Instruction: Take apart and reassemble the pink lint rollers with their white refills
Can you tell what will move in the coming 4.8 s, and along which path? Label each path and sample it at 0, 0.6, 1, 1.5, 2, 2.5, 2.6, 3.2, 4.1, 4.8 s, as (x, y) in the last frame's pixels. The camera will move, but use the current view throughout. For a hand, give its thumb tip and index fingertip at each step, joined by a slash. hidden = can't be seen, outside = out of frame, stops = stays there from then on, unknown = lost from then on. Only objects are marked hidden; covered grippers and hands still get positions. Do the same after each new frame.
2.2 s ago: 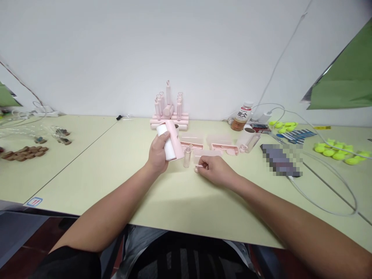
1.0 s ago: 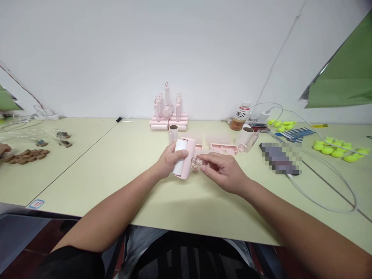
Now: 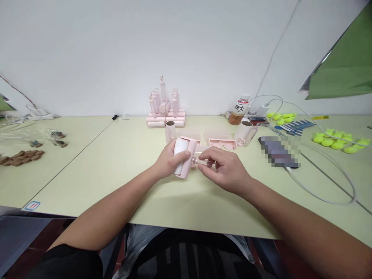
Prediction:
pink roller head with white refill: (184, 157) (185, 157) (185, 157) (169, 143) (169, 144) (174, 147) (174, 147) (177, 149) (183, 136) (174, 132)
translucent pink roller handle: (203, 162) (207, 162) (207, 162) (196, 143) (195, 144) (198, 150) (199, 150) (202, 153) (208, 144) (188, 149)
pink heart-loop handle cap: (193, 165) (193, 165) (193, 165) (193, 165) (203, 160) (215, 152) (217, 153) (224, 158) (232, 152) hidden
left hand: (191, 152)/(189, 145) (192, 152)/(190, 144) (194, 152)/(192, 144) (175, 135)/(174, 135) (174, 136)/(173, 135) (179, 140)/(176, 139) (180, 140)/(177, 139) (184, 141)/(180, 140) (172, 131)/(181, 137) (186, 141)/(189, 142)
right hand: (201, 165)/(200, 163) (203, 164)/(198, 153) (211, 162)/(205, 148) (221, 142)/(211, 140) (199, 159)/(204, 161) (215, 147)/(214, 144) (215, 146)/(211, 143) (225, 139)/(221, 154) (241, 131)/(234, 150) (194, 177)/(197, 180)

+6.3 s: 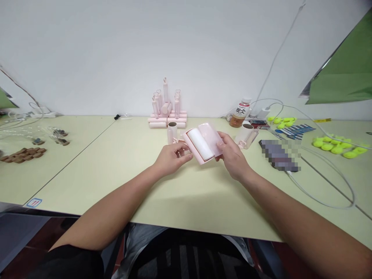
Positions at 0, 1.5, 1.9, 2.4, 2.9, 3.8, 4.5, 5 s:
pink roller head with white refill: (198, 146) (200, 153) (170, 133) (137, 112) (151, 109) stops
translucent pink roller handle: (184, 153) (193, 148) (153, 99) (129, 92) (148, 90) stops
pink heart-loop handle cap: hidden (187, 146) (138, 68) (124, 78) (146, 82) stops
translucent roller cover: (211, 139) (201, 158) (169, 142) (137, 117) (151, 113) (151, 113) hidden hidden
left hand: (192, 156)/(191, 152) (196, 158)/(195, 150) (162, 122)/(159, 124) (135, 105)/(133, 99) (150, 102)/(148, 95) (150, 102)/(148, 94) (176, 115)/(178, 113) (176, 129)/(171, 127)
right hand: (217, 141)/(211, 135) (208, 144)/(195, 151) (193, 160)/(186, 167) (189, 168)/(186, 170) (190, 172)/(186, 173) (191, 171)/(187, 172) (188, 170)/(186, 170) (188, 171)/(185, 171)

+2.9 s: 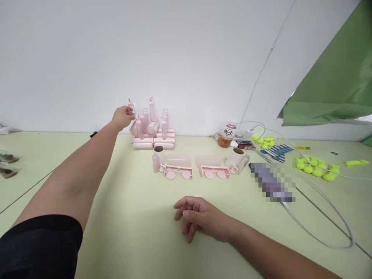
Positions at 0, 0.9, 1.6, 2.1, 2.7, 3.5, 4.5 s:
white refill roll: (160, 157) (160, 157) (160, 157) (159, 160) (207, 160) (208, 180) (202, 184)
left hand: (135, 121)/(133, 113) (135, 121)/(133, 112) (164, 140)/(166, 137) (164, 153)/(159, 150) (186, 158)/(176, 157) (195, 195)/(189, 179) (188, 194)/(187, 187)
right hand: (182, 215)/(177, 212) (183, 214)/(178, 211) (180, 210)/(176, 208) (179, 212)/(175, 209) (195, 189)/(185, 175) (202, 174)/(201, 174) (193, 181)/(194, 181)

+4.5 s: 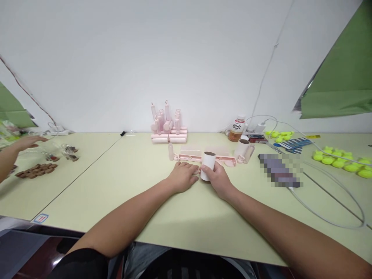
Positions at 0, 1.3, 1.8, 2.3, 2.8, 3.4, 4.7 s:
white refill roll: (208, 166) (201, 173) (201, 175) (200, 175) (201, 173) (202, 176) (205, 162)
round pink end disc: hidden hidden (193, 164) (194, 163) (196, 161) (196, 164) (219, 163)
left hand: (197, 177)/(197, 172) (187, 156)/(190, 151) (196, 165)/(188, 165) (197, 168)/(190, 168) (200, 175)/(194, 156) (187, 173)/(188, 165) (189, 158)/(187, 161)
right hand: (200, 164)/(202, 166) (195, 176)/(198, 173) (193, 180)/(197, 177) (193, 181)/(197, 179) (194, 174)/(195, 173) (195, 174)/(195, 172) (207, 163)/(213, 158)

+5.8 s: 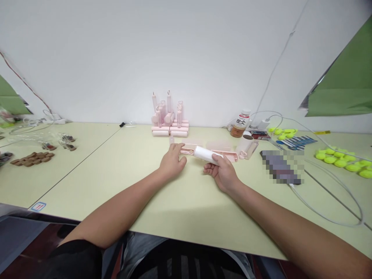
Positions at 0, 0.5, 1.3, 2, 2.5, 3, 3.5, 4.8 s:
white refill roll: (209, 156) (207, 156) (204, 159) (202, 164) (203, 166) (205, 167) (206, 180) (207, 192)
round pink end disc: (195, 151) (194, 152) (191, 158) (191, 168) (192, 174) hidden hidden hidden
pink roller frame: (188, 152) (188, 155) (187, 169) (187, 153) (195, 157) (198, 158) (198, 186) (199, 199)
left hand: (183, 158)/(184, 145) (184, 158)/(183, 163) (192, 166)/(186, 168) (185, 152)/(187, 154) (194, 157)/(195, 158) (198, 159)/(197, 154) (195, 170)/(199, 171) (188, 181)/(189, 180)
right hand: (211, 154)/(213, 155) (210, 155)/(213, 156) (208, 155)/(210, 158) (209, 154)/(203, 154) (206, 156)/(207, 160) (203, 160)/(205, 155) (199, 177)/(196, 156) (202, 194)/(187, 177)

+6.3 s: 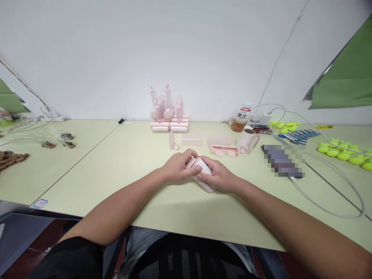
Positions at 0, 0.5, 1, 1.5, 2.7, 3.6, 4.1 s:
white refill roll: (204, 173) (200, 165) (201, 158) (201, 159) (199, 156) hidden hidden
pink roller frame: (199, 178) (196, 172) (197, 165) (197, 166) hidden hidden hidden
translucent pink roller handle: (171, 140) (171, 140) (171, 139) (176, 141) (185, 152) (186, 153) (185, 155)
pink heart-loop handle cap: (177, 146) (177, 146) (177, 146) hidden (199, 164) (204, 160) (208, 163)
left hand: (201, 168)/(197, 161) (194, 155)/(192, 154) (176, 139)/(167, 130) (180, 147)/(177, 146) (193, 143)/(193, 154) (195, 147)/(193, 163) (197, 153)/(191, 163)
right hand: (197, 176)/(191, 164) (196, 171)/(195, 150) (202, 162)/(201, 153) (202, 162)/(200, 155) (196, 169)/(194, 165) (201, 164)/(196, 158) (199, 165)/(208, 172)

